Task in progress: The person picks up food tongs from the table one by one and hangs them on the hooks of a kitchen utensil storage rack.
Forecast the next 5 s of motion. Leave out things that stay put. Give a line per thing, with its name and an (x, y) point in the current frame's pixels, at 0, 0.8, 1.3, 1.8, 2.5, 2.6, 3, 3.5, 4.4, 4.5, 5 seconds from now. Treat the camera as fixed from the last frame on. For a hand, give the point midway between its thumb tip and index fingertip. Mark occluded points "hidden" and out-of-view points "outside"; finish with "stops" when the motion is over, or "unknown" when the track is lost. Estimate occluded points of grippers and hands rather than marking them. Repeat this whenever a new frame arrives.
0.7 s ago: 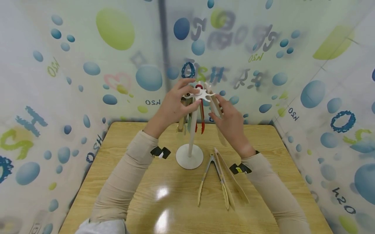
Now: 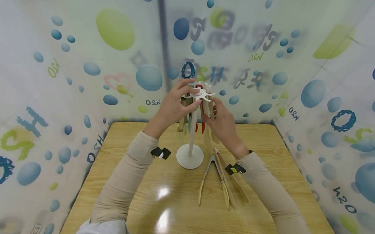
pale pink plastic tongs: (229, 177) (229, 177) (229, 177) (229, 177) (229, 177) (229, 177) (227, 177) (228, 177) (233, 172) (233, 169) (233, 153)
right hand: (204, 106) (202, 106) (202, 108) (204, 110) (218, 137) (219, 148) (221, 165) (222, 167) (227, 155) (227, 152) (228, 136)

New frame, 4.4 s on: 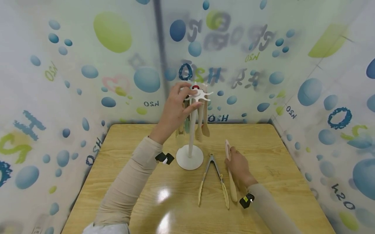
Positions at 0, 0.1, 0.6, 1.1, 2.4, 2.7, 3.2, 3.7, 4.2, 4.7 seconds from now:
pale pink plastic tongs: (231, 171) (231, 169) (231, 153) (229, 133) (222, 118) (222, 116) (221, 114) (218, 115) (214, 117) (210, 117)
right hand: (225, 155) (226, 152) (226, 136) (224, 122) (218, 109) (218, 106) (216, 105) (214, 106) (211, 106) (207, 107)

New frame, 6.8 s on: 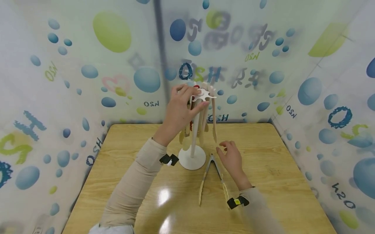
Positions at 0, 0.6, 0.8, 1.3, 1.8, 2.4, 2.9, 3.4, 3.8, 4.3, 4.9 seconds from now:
steel tongs with yellow tips: (214, 179) (213, 179) (213, 179) (212, 179) (213, 179) (213, 179) (213, 179) (213, 179) (215, 175) (221, 158) (225, 139)
right hand: (215, 146) (207, 167) (206, 166) (205, 165) (206, 166) (206, 166) (206, 165) (207, 165) (209, 159) (216, 144) (220, 126)

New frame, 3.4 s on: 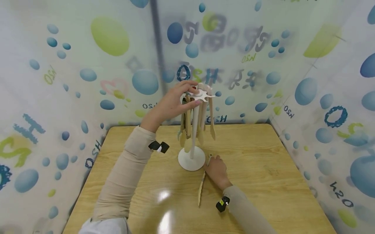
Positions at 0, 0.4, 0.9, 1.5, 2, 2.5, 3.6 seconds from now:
steel tongs with yellow tips: (211, 179) (213, 175) (218, 158) (220, 138) (215, 130) (211, 129) (202, 127)
right hand: (206, 166) (208, 159) (214, 144) (217, 126) (212, 119) (208, 117) (201, 118)

